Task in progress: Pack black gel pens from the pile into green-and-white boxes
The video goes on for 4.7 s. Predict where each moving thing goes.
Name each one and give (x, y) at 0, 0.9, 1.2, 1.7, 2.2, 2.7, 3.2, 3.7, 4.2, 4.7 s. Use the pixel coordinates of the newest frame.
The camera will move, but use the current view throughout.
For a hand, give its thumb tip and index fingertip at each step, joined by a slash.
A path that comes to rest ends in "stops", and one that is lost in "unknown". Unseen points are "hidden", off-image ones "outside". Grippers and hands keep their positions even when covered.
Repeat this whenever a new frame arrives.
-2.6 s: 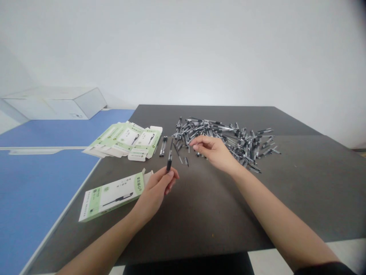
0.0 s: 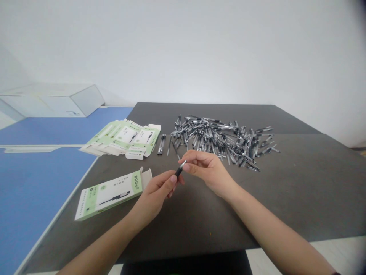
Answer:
left hand: (178, 174)/(180, 187) (179, 173)/(178, 179) (174, 170)/(180, 178) (178, 172)/(182, 182) (179, 173)/(180, 179) (179, 174)/(180, 186) (176, 172)/(179, 185) (181, 179)/(186, 189) (179, 172)/(188, 185) (176, 173)/(178, 175)
right hand: (182, 166)/(182, 167) (178, 169)/(182, 168) (178, 170)/(182, 170) (180, 169)/(183, 169) (182, 167)/(185, 169) (183, 166)/(188, 168) (183, 166)/(189, 169) (184, 171)/(190, 172) (182, 168)/(190, 170) (179, 163)/(183, 165)

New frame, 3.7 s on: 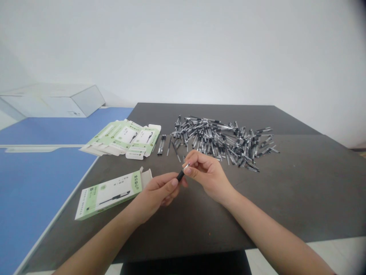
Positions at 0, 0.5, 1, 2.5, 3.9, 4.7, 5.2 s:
open green-and-white pen box: (112, 193) (112, 193) (112, 193) (112, 193) (112, 193) (124, 182) (123, 184)
black gel pen: (176, 182) (175, 182) (169, 174) (175, 176) (174, 176) (167, 166) (161, 182)
clear pen cap with black clip: hidden hidden hidden (188, 156) (182, 169) (186, 159) (185, 174)
left hand: (181, 179)/(185, 189) (178, 172)/(187, 185) (175, 173)/(178, 175) (180, 174)/(183, 182) (177, 173)/(183, 171) (128, 192)/(122, 168) (125, 193)/(118, 168)
right hand: (183, 171)/(190, 172) (182, 168)/(190, 170) (179, 164)/(183, 166) (187, 157)/(187, 153) (180, 169)/(182, 169) (183, 162)/(184, 158) (182, 179)/(180, 174)

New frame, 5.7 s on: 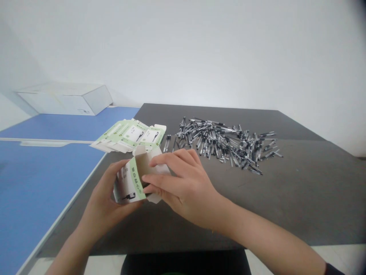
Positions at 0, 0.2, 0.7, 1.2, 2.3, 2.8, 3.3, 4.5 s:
open green-and-white pen box: (132, 180) (135, 179) (124, 182) (125, 180) (122, 183) stops
black gel pen: hidden hidden hidden hidden (164, 166) (168, 170) (177, 176) (179, 180)
thin black ink refill: (181, 151) (181, 151) (181, 151) (181, 151) (181, 152) (191, 166) (213, 141) (213, 143)
left hand: (140, 191)/(131, 161) (137, 190)/(128, 163) (133, 184)/(129, 166) (130, 179)/(130, 164) (172, 154)/(170, 166) (176, 160)/(177, 168) (186, 174)/(191, 177) (189, 179)/(191, 184)
right hand: (147, 186)/(146, 182) (177, 170)/(158, 162) (222, 154)/(213, 153) (206, 148)/(209, 148) (180, 154)/(185, 160) (195, 173)/(195, 174) (203, 145)/(200, 152) (201, 153)/(199, 160)

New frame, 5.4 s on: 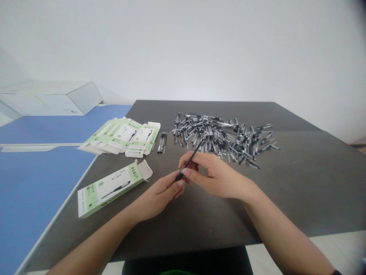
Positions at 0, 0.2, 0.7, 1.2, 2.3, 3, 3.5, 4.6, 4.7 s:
left hand: (186, 180)/(182, 194) (182, 176)/(183, 185) (181, 173)/(184, 182) (181, 172)/(184, 182) (184, 177)/(186, 186) (178, 169)/(181, 183) (181, 171)/(180, 175) (180, 170)/(186, 180) (181, 172)/(187, 181)
right hand: (184, 172)/(182, 172) (191, 163)/(184, 154) (211, 150)/(205, 149) (201, 149)/(200, 151) (186, 158)/(182, 157) (182, 164)/(181, 166) (181, 163)/(183, 165) (184, 159)/(188, 165) (184, 159)/(188, 166)

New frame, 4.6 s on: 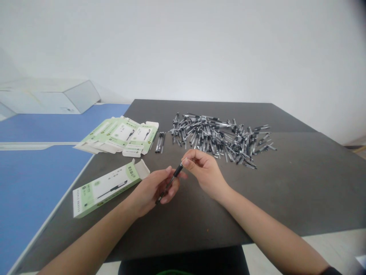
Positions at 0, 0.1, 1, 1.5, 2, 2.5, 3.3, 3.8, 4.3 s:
open green-and-white pen box: (108, 188) (108, 188) (108, 188) (108, 188) (108, 188) (108, 188) (108, 188) (108, 188) (118, 184)
black gel pen: (170, 182) (171, 180) (156, 167) (165, 169) (165, 169) (167, 168) (159, 163) (167, 170) (159, 155)
clear pen cap with black clip: hidden hidden hidden (182, 139) (179, 147) (176, 152) (168, 150) (181, 160) (173, 147)
small silver pen tip: (182, 163) (183, 163) (161, 149) (174, 154) (173, 154) (174, 155) hidden hidden hidden
left hand: (177, 170)/(183, 180) (178, 172)/(184, 181) (162, 161)/(164, 165) (172, 166)/(174, 173) (170, 165)/(171, 172) (172, 166)/(173, 172) (163, 162)/(168, 169) (161, 173)/(166, 169) (131, 188)/(123, 169)
right hand: (181, 159)/(185, 165) (181, 159)/(185, 166) (178, 142)/(178, 142) (180, 136)/(174, 132) (179, 143)/(178, 140) (177, 147)/(177, 144) (194, 151)/(186, 134) (178, 162)/(178, 160) (170, 150)/(169, 148)

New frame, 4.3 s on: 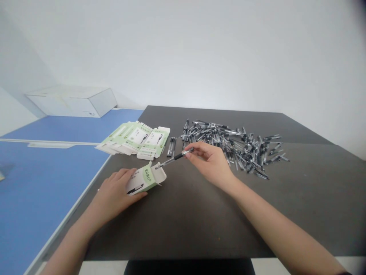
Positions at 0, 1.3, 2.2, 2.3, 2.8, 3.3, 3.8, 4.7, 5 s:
open green-and-white pen box: (133, 184) hidden hidden hidden (152, 191) (132, 181) (133, 182) (128, 185) (128, 185)
clear pen barrel with black grip: hidden hidden hidden hidden hidden hidden hidden (174, 173) (150, 159)
right hand: (186, 155)/(185, 152) (185, 226)/(174, 212) (180, 239)/(165, 217) (183, 236)/(171, 218) (204, 204)/(189, 178) (209, 147)/(199, 146) (202, 143)/(197, 145) (180, 154)/(178, 155) (177, 151)/(172, 151)

